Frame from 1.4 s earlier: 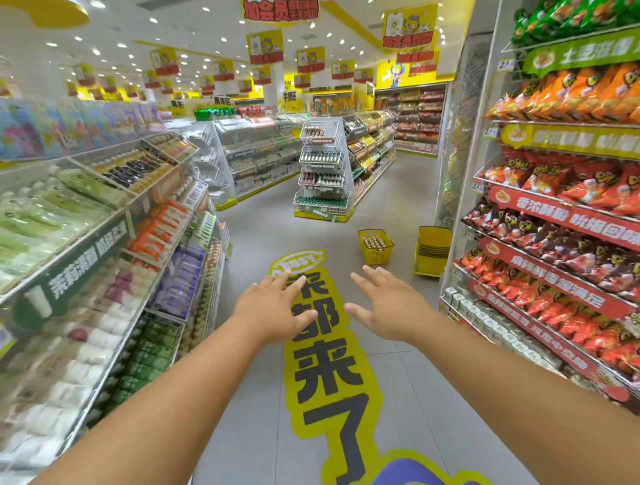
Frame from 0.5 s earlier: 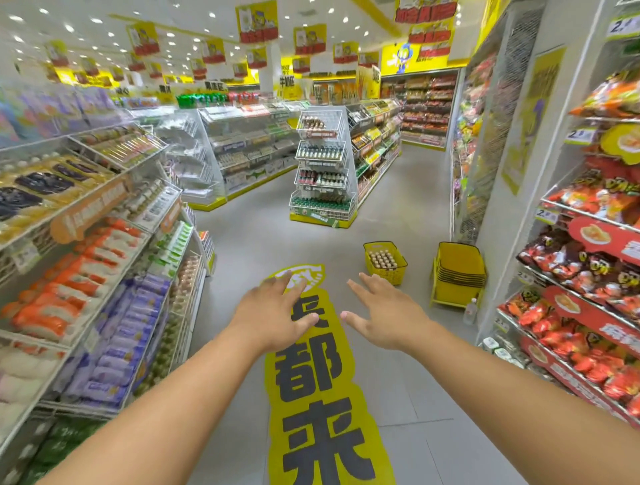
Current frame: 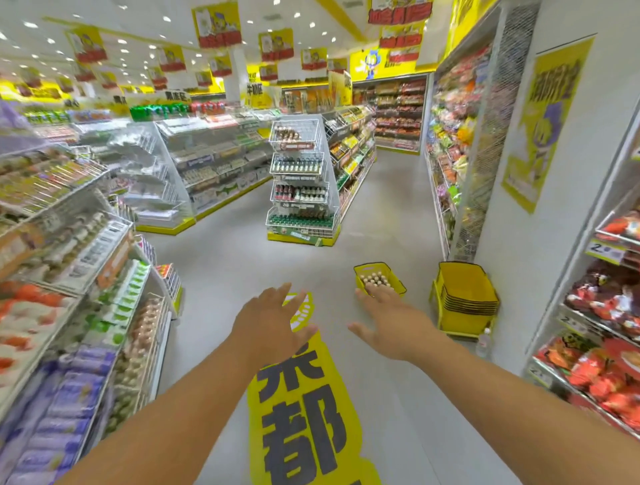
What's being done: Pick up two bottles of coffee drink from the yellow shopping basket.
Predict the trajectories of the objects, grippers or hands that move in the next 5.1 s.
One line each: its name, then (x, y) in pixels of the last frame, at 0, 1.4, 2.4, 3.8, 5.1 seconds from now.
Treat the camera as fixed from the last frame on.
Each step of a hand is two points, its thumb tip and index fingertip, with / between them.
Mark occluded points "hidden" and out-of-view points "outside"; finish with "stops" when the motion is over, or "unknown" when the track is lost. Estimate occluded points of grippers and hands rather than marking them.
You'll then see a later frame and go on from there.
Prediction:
left hand: (317, 323)/(306, 283) (298, 181)/(294, 173) (326, 166)/(328, 161) (362, 252)/(368, 250) (362, 274)/(364, 274)
right hand: (349, 320)/(358, 284) (313, 182)/(318, 175) (338, 171)/(346, 167) (364, 257)/(372, 259) (365, 277)/(365, 278)

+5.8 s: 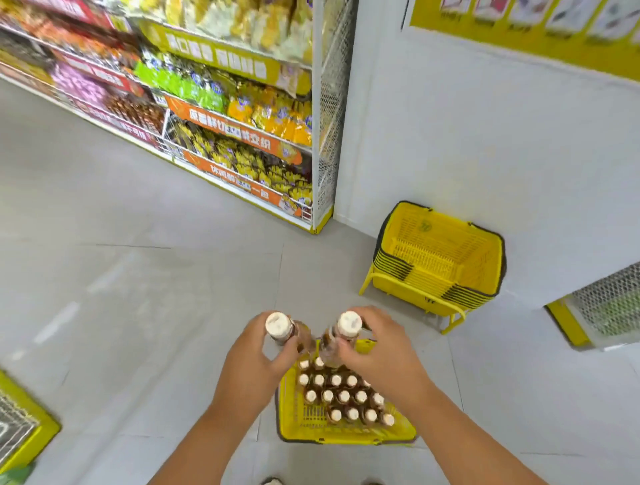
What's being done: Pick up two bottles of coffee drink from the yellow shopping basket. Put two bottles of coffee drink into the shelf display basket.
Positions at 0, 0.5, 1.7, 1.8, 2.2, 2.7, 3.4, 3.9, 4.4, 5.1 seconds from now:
brown Nescafe coffee bottle: (292, 334) (90, 169) hidden hidden hidden hidden hidden hidden hidden hidden
brown Nescafe coffee bottle: (339, 338) (316, 180) hidden hidden hidden hidden hidden hidden hidden hidden
left hand: (296, 340)/(292, 324) (106, 120)/outside unknown
right hand: (339, 340)/(343, 325) (288, 110)/(295, 46) unknown

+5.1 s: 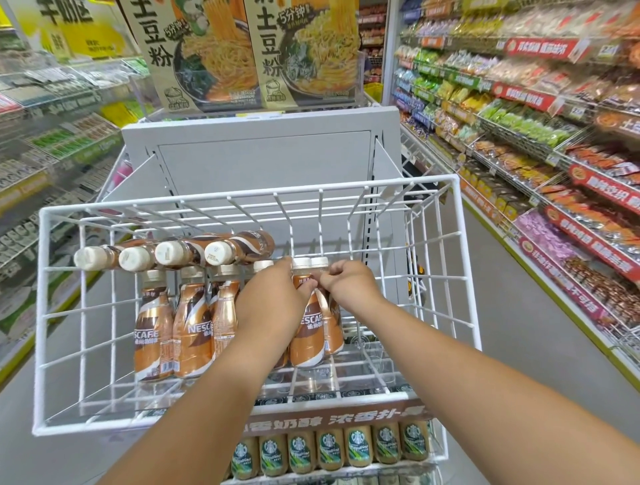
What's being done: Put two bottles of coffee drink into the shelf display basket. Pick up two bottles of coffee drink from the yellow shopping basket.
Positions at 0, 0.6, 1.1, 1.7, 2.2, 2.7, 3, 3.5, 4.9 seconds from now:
left hand: (313, 275)/(292, 265) (302, 311)/(282, 268) (316, 345)/(281, 293) outside unknown
right hand: (311, 271)/(325, 279) (320, 303)/(336, 264) (352, 345)/(352, 291) outside unknown

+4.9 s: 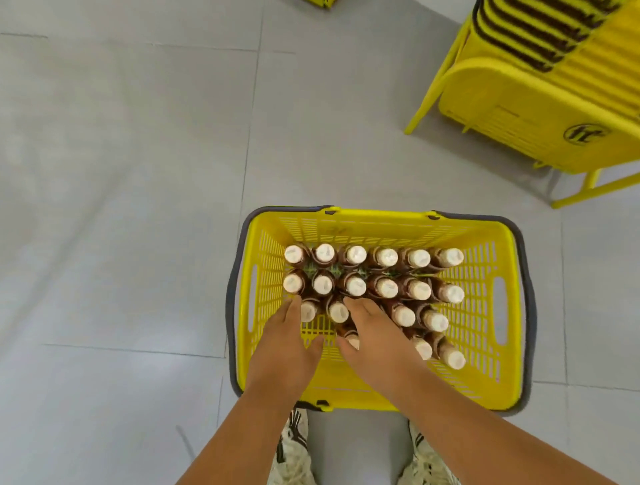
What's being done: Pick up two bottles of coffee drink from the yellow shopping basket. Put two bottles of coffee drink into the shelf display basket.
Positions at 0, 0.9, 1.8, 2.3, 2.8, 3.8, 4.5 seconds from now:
brown Nescafe coffee bottle: (309, 310) (300, 320) hidden hidden hidden hidden hidden
left hand: (323, 327)/(295, 287) (310, 325)/(307, 304) unknown
right hand: (336, 331)/(345, 290) (335, 323)/(339, 308) unknown

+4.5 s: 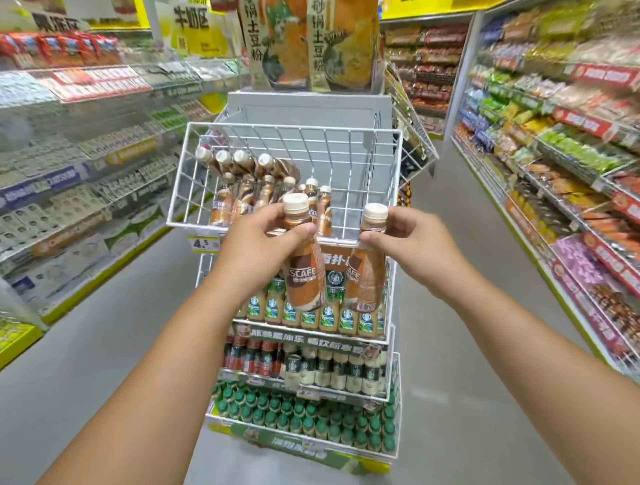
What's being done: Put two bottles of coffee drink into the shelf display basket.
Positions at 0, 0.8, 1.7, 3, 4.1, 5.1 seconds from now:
brown Nescafe coffee bottle: (303, 256) (286, 176) (295, 183) (349, 197) (344, 201) (326, 207)
brown Nescafe coffee bottle: (367, 262) (338, 202) (341, 221) (335, 213) stops
left hand: (309, 223)/(307, 214) (302, 162)/(303, 158) (312, 170)/(313, 168) (310, 197)/(307, 170) (309, 203)/(306, 175) (345, 276)/(350, 225)
right hand: (361, 234)/(363, 224) (335, 180)/(337, 182) (334, 195)/(353, 195) (346, 208)/(356, 212) (337, 208)/(357, 200) (361, 285)/(398, 252)

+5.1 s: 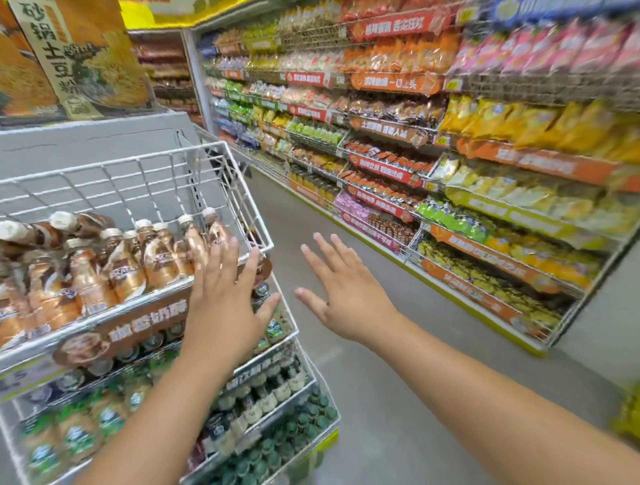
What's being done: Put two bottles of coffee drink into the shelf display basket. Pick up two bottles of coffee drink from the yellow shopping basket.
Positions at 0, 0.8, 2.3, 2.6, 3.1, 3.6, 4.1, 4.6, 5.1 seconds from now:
brown Nescafe coffee bottle: hidden hidden hidden (628, 483) (628, 483) (628, 483) (611, 480) outside outside
brown Nescafe coffee bottle: hidden hidden hidden outside outside outside (626, 483) outside outside
left hand: (278, 288)/(253, 241) outside outside outside outside/(621, 473) outside outside outside/(615, 474) outside
right hand: (299, 287)/(307, 243) outside outside outside outside outside outside outside outside

